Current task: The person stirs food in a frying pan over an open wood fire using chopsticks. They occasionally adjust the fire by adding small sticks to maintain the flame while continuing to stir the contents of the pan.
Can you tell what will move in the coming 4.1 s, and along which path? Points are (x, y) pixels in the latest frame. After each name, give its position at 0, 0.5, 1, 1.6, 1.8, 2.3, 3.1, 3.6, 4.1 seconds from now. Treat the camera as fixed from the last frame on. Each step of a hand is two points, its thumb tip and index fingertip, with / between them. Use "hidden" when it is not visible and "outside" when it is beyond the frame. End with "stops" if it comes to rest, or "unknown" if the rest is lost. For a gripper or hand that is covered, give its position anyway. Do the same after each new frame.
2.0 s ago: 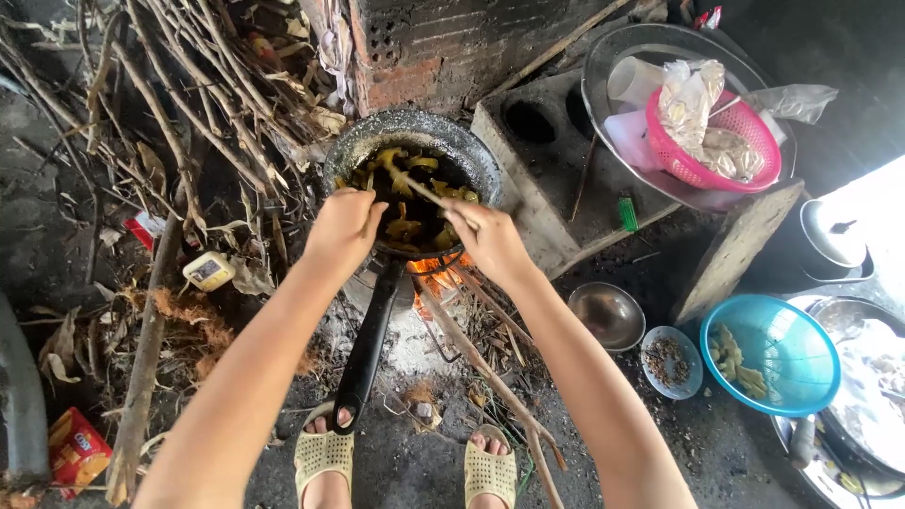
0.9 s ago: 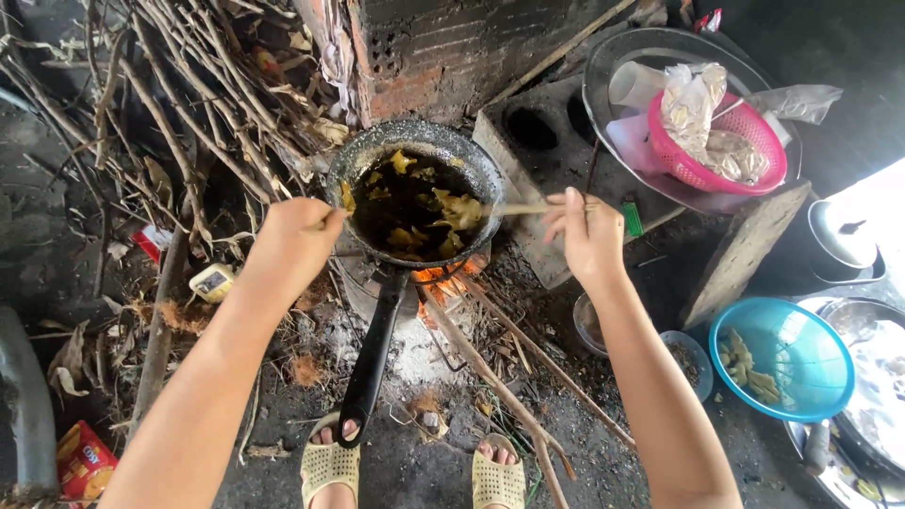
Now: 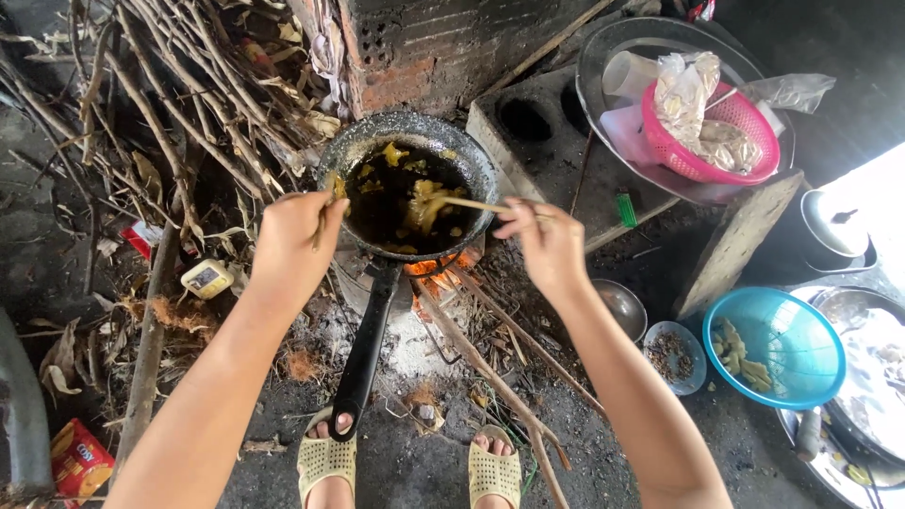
wooden chopstick: (484, 206) (449, 227) (467, 204) (484, 214) (499, 209) (493, 198) (482, 220) (449, 197) (457, 219)
wooden chopstick: (324, 219) (357, 232) (364, 234) (378, 231) (374, 231) (375, 230) (362, 235) (335, 235) (320, 235)
left hand: (341, 207)/(339, 221) (371, 234)/(370, 247) (377, 229)/(381, 230) (394, 226)/(391, 218) (390, 226)/(389, 217) (392, 226)/(391, 216) (375, 234)/(379, 238) (347, 228)/(346, 230) (328, 229)/(306, 262)
right hand: (518, 209)/(502, 207) (467, 239)/(458, 244) (492, 229)/(482, 217) (527, 198)/(509, 214) (537, 195)/(520, 206) (512, 212)/(508, 206) (504, 228)/(496, 228) (476, 227)/(467, 220) (502, 228)/(489, 235)

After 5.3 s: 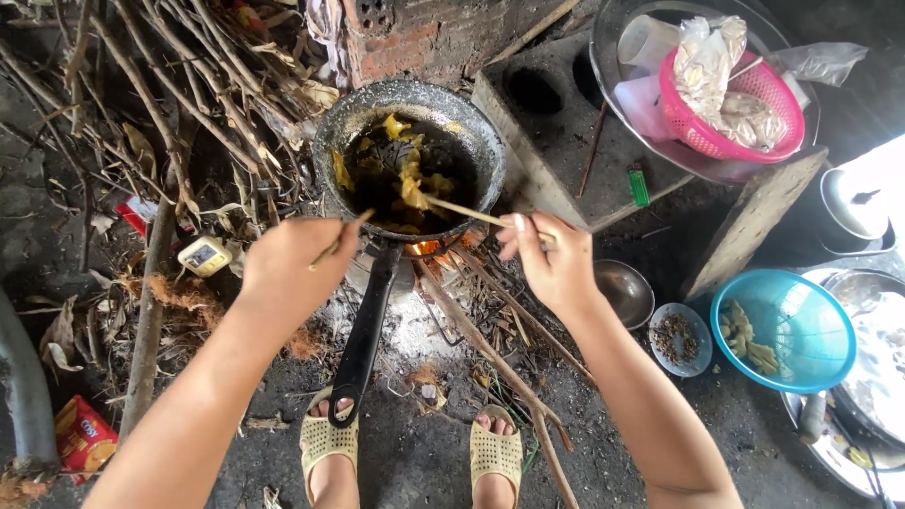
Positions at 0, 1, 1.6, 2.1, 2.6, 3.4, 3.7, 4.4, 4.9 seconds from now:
wooden chopstick: (481, 216) (464, 184) (488, 184) (461, 197) (468, 181) (433, 227) (438, 199) (479, 180) (471, 176)
wooden chopstick: (341, 239) (349, 207) (348, 218) (379, 225) (372, 223) (407, 241) (449, 213) (461, 185) (442, 183)
yellow food pieces: (407, 177) (408, 168) (410, 164) (411, 167) (412, 168) (393, 159) stops
left hand: (349, 232)/(341, 274) (359, 203)/(355, 244) (357, 215)/(342, 250) (391, 229)/(372, 260) (386, 217)/(357, 259) (387, 286)/(376, 289) (382, 264)/(360, 240) (417, 212)/(427, 181) (447, 188)/(458, 180)
right hand: (521, 223)/(502, 225) (488, 208)/(478, 199) (521, 196)/(508, 202) (491, 215)/(477, 220) (493, 207)/(484, 201) (473, 246)/(474, 241) (451, 201)/(458, 189) (444, 176)/(455, 173) (438, 189)/(449, 171)

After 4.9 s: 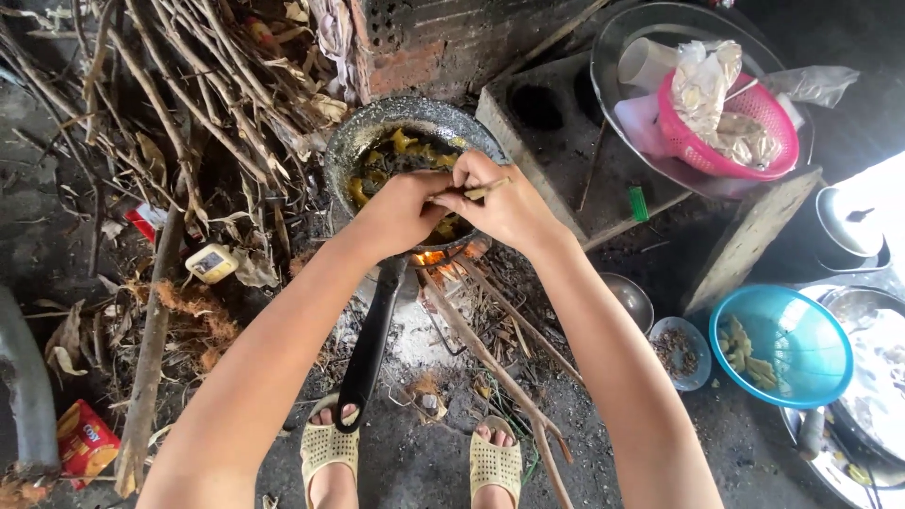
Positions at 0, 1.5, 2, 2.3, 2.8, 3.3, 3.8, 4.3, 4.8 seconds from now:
wooden chopstick: (478, 189) (498, 202) (467, 191) (516, 183) (482, 213) (504, 222) (493, 196) (463, 218) (496, 210)
wooden chopstick: (450, 195) (391, 216) (381, 168) (366, 205) (320, 218) (368, 223) (319, 216) (357, 234) (369, 211)
yellow food pieces: (406, 158) (417, 184) (418, 175) (418, 186) (415, 185) stops
left hand: (454, 200)/(465, 193) (386, 232)/(391, 228) (387, 179)/(382, 178) (361, 219)/(362, 218) (319, 235)/(325, 233) (366, 240)/(366, 233) (316, 231)/(319, 227) (356, 243)/(360, 241) (365, 228)/(366, 225)
right hand: (446, 201)/(457, 184) (509, 199)/(506, 218) (464, 190)/(468, 212) (529, 157)/(514, 187) (492, 207)/(487, 222) (517, 202)/(510, 227) (500, 204)/(507, 209) (470, 220)/(475, 244) (505, 204)/(505, 228)

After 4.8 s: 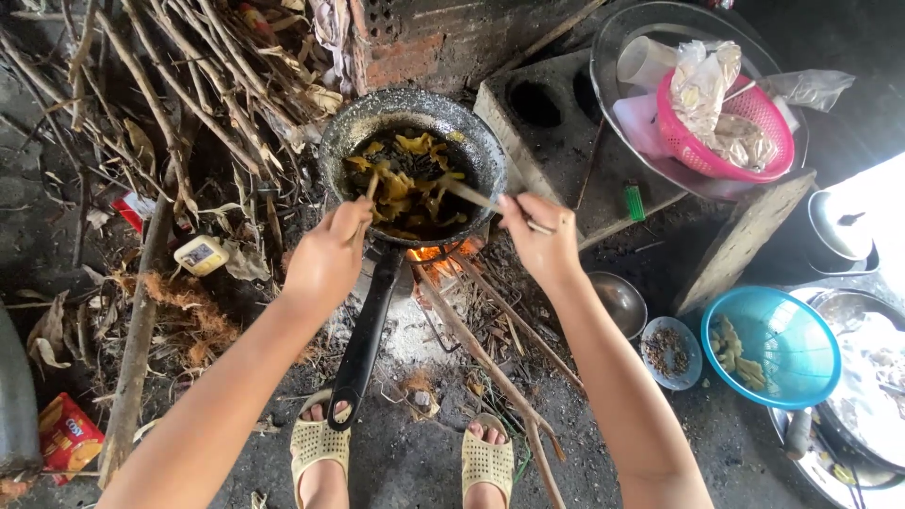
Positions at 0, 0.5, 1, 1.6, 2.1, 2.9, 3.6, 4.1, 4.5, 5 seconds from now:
wooden chopstick: (495, 206) (455, 215) (458, 213) (450, 205) (450, 219) (464, 227) (494, 235) (480, 202) (470, 206) (513, 224)
wooden chopstick: (365, 205) (370, 217) (374, 224) (379, 207) (337, 216) (377, 226) (341, 228) (350, 199) (377, 211) (356, 229)
left hand: (361, 222)/(361, 220) (361, 232)/(360, 231) (375, 240)/(371, 234) (377, 228)/(373, 224) (339, 224)/(341, 223) (379, 234)/(379, 229) (342, 238)/(346, 229) (342, 209)/(351, 204) (366, 225)/(374, 221) (353, 243)/(354, 237)
right hand: (504, 201)/(504, 226) (457, 225)/(459, 225) (468, 221)/(464, 223) (454, 224)/(460, 229) (461, 221)/(462, 243) (474, 211)/(469, 249) (504, 208)/(494, 241) (480, 207)/(478, 214) (471, 213)/(472, 219) (521, 210)/(518, 237)

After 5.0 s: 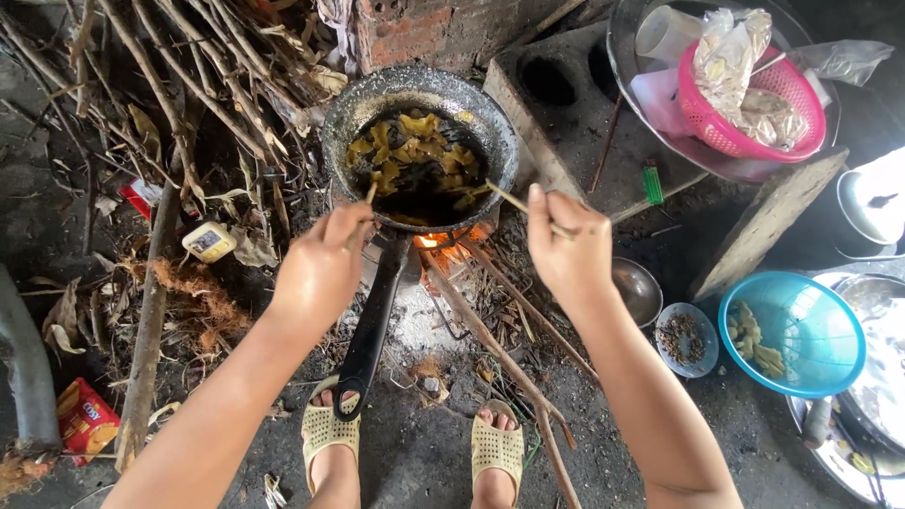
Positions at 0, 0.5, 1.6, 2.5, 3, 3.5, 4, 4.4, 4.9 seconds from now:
wooden chopstick: (526, 208) (502, 207) (488, 209) (486, 216) (502, 162) (452, 190) (452, 220) (429, 229) (471, 193)
wooden chopstick: (362, 213) (368, 211) (383, 222) (361, 223) (334, 182) (376, 204) (374, 216) (414, 220) (472, 200)
yellow food pieces: (417, 156) (416, 157) (429, 154) (421, 154) (411, 145) (404, 150) (398, 155) stops
left hand: (359, 229)/(360, 222) (366, 226)/(371, 216) (379, 237)/(385, 223) (364, 231)/(370, 224) (335, 203)/(341, 187) (380, 217)/(387, 209) (368, 240)/(383, 228) (416, 246)/(407, 191) (378, 330)/(395, 320)
right hand: (535, 193)/(532, 221) (519, 190)/(510, 218) (502, 195)/(488, 222) (495, 197)/(493, 233) (499, 162)/(506, 174) (455, 197)/(460, 213) (454, 222)/(453, 223) (446, 256)/(432, 236) (488, 173)/(492, 181)

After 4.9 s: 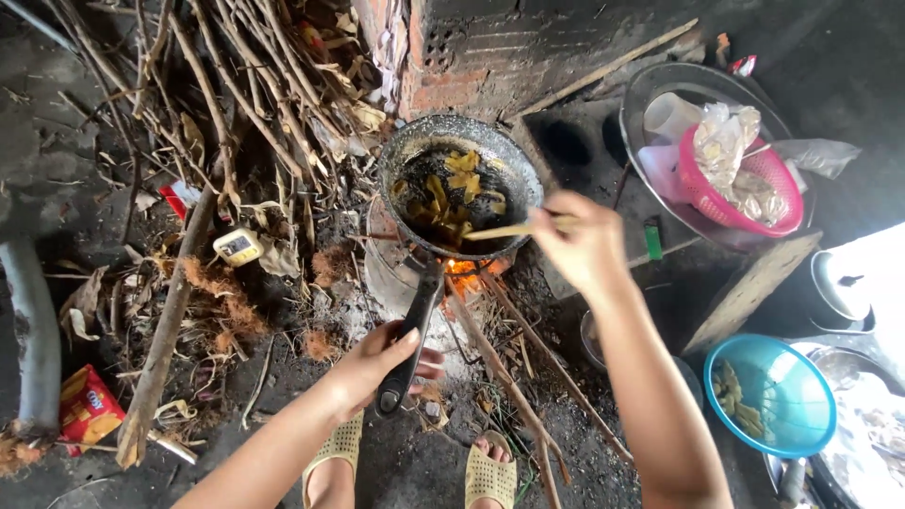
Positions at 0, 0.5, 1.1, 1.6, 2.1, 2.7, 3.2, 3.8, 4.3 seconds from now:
wooden chopstick: (516, 228) (501, 256) (532, 195) (488, 222) (480, 203) (472, 184) (528, 215) (537, 203) (506, 232)
wooden chopstick: (516, 233) (508, 265) (532, 204) (491, 233) (482, 213) (472, 193) (534, 225) (540, 218) (510, 242)
yellow food pieces: (450, 191) (453, 191) (471, 185) (468, 183) (457, 203) (454, 204) (481, 201) (480, 204) (471, 201)
left hand: (419, 339)/(426, 334) (431, 359)/(428, 351) (429, 354)/(433, 341) (425, 317)/(415, 331) (386, 314)/(384, 325) (377, 319)/(394, 314) (366, 352)/(351, 338) (261, 290)/(270, 306) (266, 286)/(279, 283)
right hand: (533, 213)/(535, 219) (500, 265)/(498, 254) (533, 200)/(524, 198) (486, 223)/(485, 224) (481, 178)/(475, 191) (471, 191)/(468, 205) (536, 218)/(523, 224) (546, 202)/(537, 200) (513, 251)/(496, 234)

